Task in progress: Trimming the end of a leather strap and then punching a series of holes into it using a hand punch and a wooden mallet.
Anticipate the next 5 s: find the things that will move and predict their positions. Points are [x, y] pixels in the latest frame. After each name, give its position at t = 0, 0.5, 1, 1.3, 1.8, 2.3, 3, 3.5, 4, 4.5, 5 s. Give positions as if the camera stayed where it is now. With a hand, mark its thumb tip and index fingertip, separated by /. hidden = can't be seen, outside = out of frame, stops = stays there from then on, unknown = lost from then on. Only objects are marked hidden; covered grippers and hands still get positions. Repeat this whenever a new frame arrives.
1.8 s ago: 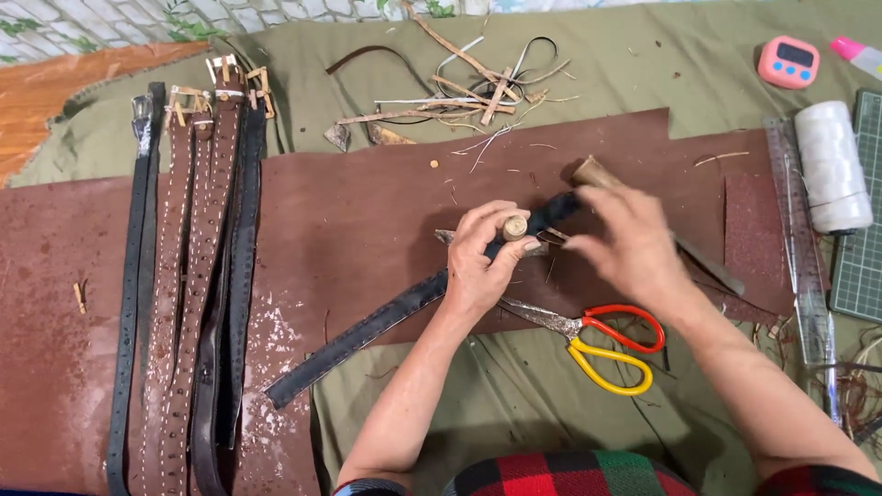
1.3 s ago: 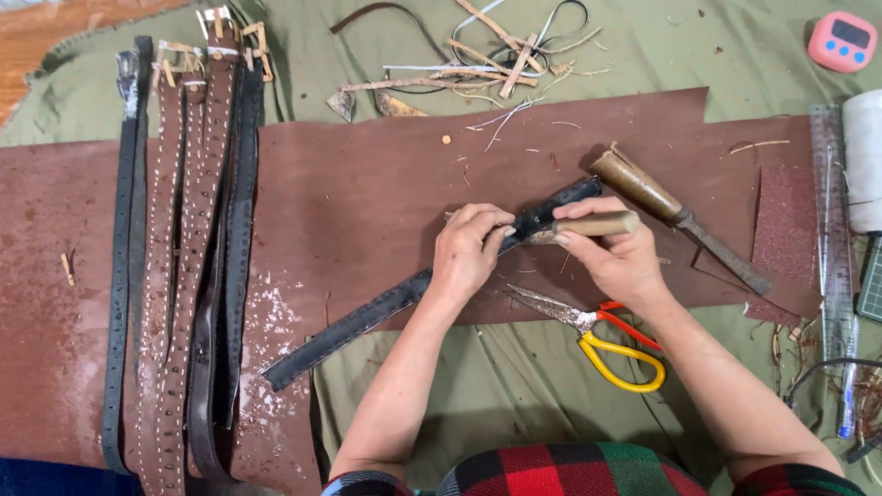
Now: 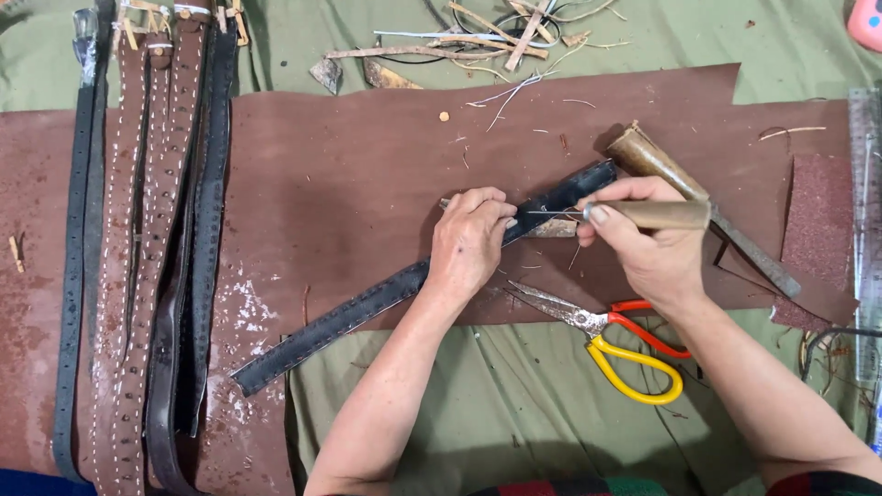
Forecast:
wooden-handled awl punch: [634, 214] [621, 193] [616, 189] [622, 198] [621, 196] [623, 195] [612, 211] [567, 235] [545, 205] [543, 207] [531, 217]
chisel with thick wooden handle (mallet): [693, 198] [693, 198] [693, 198] [693, 198] [693, 198] [693, 198] [693, 198] [693, 198] [687, 192] [795, 201] [634, 229]
left hand: [506, 220]/[513, 212] [506, 221]/[513, 213] [504, 220]/[513, 212] [504, 219]/[512, 212] [505, 219]/[512, 212] [504, 219]/[513, 211] [505, 219]/[512, 210] [581, 252]/[569, 191] [566, 220]/[559, 190] [559, 223]/[554, 199] [558, 226]/[545, 219]
right hand: [589, 210]/[599, 192] [588, 204]/[595, 185] [590, 190]/[590, 178] [595, 188]/[599, 185] [593, 188]/[596, 186] [587, 190]/[596, 185] [560, 219]/[580, 202] [528, 240]/[535, 219] [652, 204]/[669, 158] [704, 214]/[755, 161] [615, 246]/[611, 185]

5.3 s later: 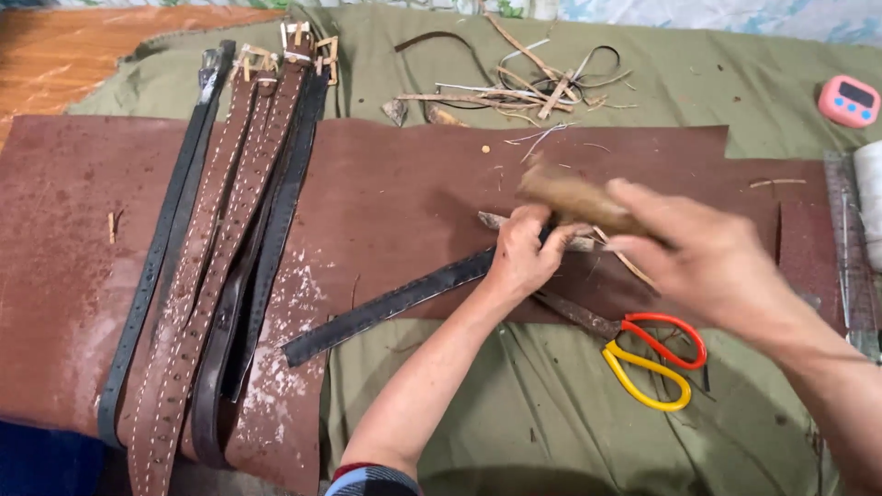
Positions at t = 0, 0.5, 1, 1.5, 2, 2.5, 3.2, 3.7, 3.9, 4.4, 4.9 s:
wooden-handled awl punch: [553, 220] [567, 213] [593, 224] [617, 209] [623, 219] [650, 194] [626, 212] [622, 213] [602, 207] [557, 213] [555, 212]
chisel with thick wooden handle (mallet): [641, 225] [666, 218] [672, 219] stops
left hand: [576, 226]/[573, 212] [581, 227]/[577, 207] [569, 234]/[560, 201] [532, 244]/[537, 236] [530, 244]/[541, 237] [531, 239]/[544, 234] [530, 238]/[541, 233] [530, 240]/[540, 234] [533, 227]/[543, 215] [573, 229]/[564, 203] [571, 229]/[561, 204]
right hand: [620, 240]/[626, 186] [626, 242]/[633, 202] [572, 240]/[569, 221] [578, 223]/[580, 209] [582, 243]/[578, 220] [612, 214]/[608, 197] [587, 227]/[586, 213] [576, 231]/[579, 212] [563, 233]/[565, 215] [599, 230]/[598, 204] [666, 231]/[676, 186]

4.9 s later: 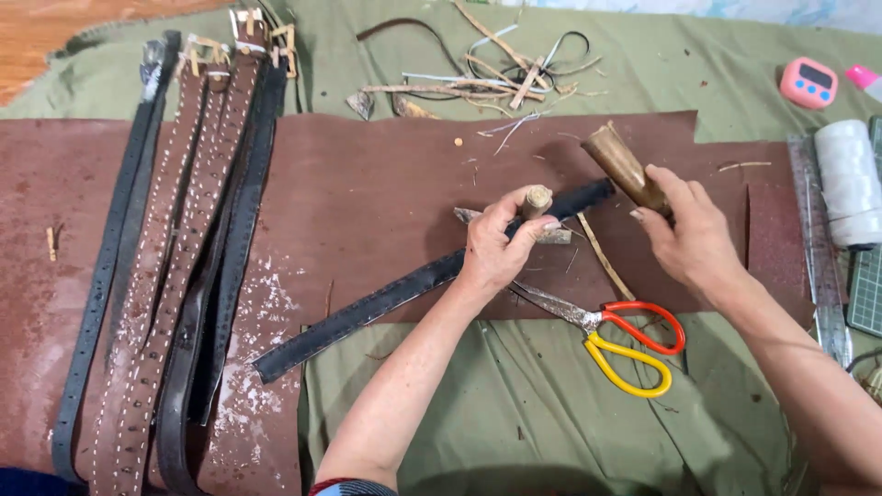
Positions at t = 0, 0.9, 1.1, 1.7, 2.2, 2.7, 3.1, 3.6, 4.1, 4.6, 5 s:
wooden-handled awl punch: [535, 203] [538, 201] [534, 197] [565, 205] [606, 202] [641, 197] [614, 211] [614, 212] [575, 214] [572, 212] [560, 202]
chisel with thick wooden handle (mallet): [655, 201] [662, 179] [644, 208] [647, 211] [647, 211] [647, 211] [647, 211] [647, 211] [647, 211] [649, 206] [750, 173]
left hand: [551, 219]/[540, 195] [554, 218]/[546, 197] [553, 215]/[544, 193] [543, 223]/[542, 189] [515, 239]/[525, 220] [513, 239]/[525, 222] [514, 238]/[525, 220] [514, 237]/[526, 222] [565, 230]/[546, 176] [576, 228]/[571, 196] [561, 221]/[563, 201]
right hand: [643, 216]/[651, 170] [639, 194]/[656, 154] [621, 219]/[635, 189] [541, 226]/[542, 209] [573, 202]/[571, 202] [606, 205]/[609, 195] [579, 211]/[586, 210] [577, 213]/[585, 203] [539, 223]/[547, 215] [629, 217]/[646, 182] [695, 202]/[753, 145]

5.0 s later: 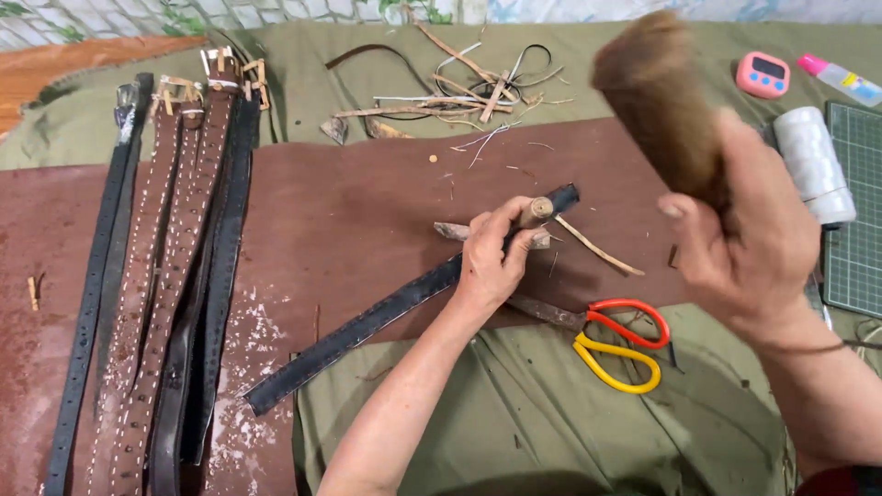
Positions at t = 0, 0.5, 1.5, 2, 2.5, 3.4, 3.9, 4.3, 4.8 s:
wooden-handled awl punch: [535, 212] [533, 221] [575, 219] [587, 221] [587, 226] [587, 208] [587, 209] [586, 209] [573, 198]
chisel with thick wooden handle (mallet): [703, 172] [602, 200] [630, 214] stops
left hand: [537, 230]/[537, 210] [531, 236]/[531, 213] [495, 244]/[501, 234] stops
right hand: [657, 202]/[702, 146] [584, 223]/[584, 166] [541, 237]/[541, 217] [557, 222]/[553, 214] [562, 243]/[567, 218] [565, 213]/[569, 203] [564, 213]/[568, 203] [563, 213]/[568, 203] [535, 221]/[544, 205]

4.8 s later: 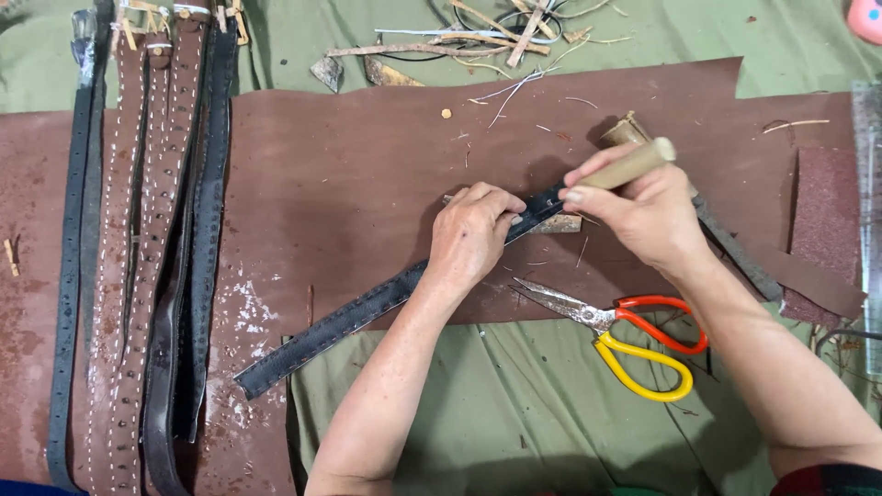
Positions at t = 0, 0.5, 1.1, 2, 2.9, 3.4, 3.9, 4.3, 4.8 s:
wooden-handled awl punch: [617, 172] [528, 194] [552, 193] [539, 186] [609, 180] [627, 193] [655, 193] [634, 203] [630, 205]
chisel with thick wooden handle (mallet): [685, 193] [685, 193] [691, 179] [674, 172] [679, 203] stops
black leather strap: [420, 276] [416, 284] [416, 284] [416, 284] [403, 284] stops
left hand: [510, 216]/[520, 207] [565, 217]/[557, 163] [574, 214]/[569, 189] [564, 206]/[559, 179] [512, 230]/[520, 211] stops
right hand: [565, 198]/[579, 179] [540, 209]/[540, 207] [664, 192]/[683, 137] [637, 177]/[659, 123] [566, 201]/[568, 182] [579, 210]/[584, 187] [602, 208]/[610, 183] [579, 218]/[592, 192] [573, 221]/[586, 196]

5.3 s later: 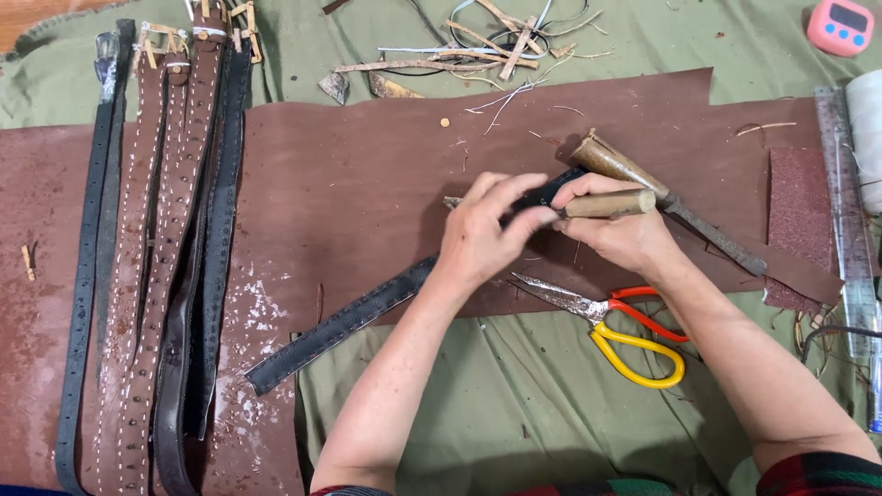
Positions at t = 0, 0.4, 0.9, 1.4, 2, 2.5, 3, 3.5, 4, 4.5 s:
wooden-handled awl punch: [601, 205] [586, 214] [578, 220] [562, 212] [555, 207] [550, 200] [547, 200] [541, 204] [549, 209] [608, 184]
chisel with thick wooden handle (mallet): [661, 196] [661, 196] [656, 190] [689, 186] [676, 201] [720, 197] [674, 168] [609, 187] [586, 185] [586, 185]
left hand: [544, 217]/[542, 181] [599, 235]/[594, 186] [585, 233]/[593, 203] [584, 224]/[579, 195] [566, 219]/[554, 216] [561, 216]/[556, 200] [568, 213]/[562, 184] [571, 212]/[562, 182] [573, 220]/[566, 178] [507, 216]/[513, 206]
right hand: [560, 227]/[556, 199] [553, 229]/[547, 214] [624, 202]/[637, 158] [634, 216]/[650, 158] [631, 250]/[634, 195] [664, 244]/[709, 163] [654, 183]/[672, 133] [596, 201]/[604, 157] [536, 229]/[537, 191] [562, 199]/[574, 183]

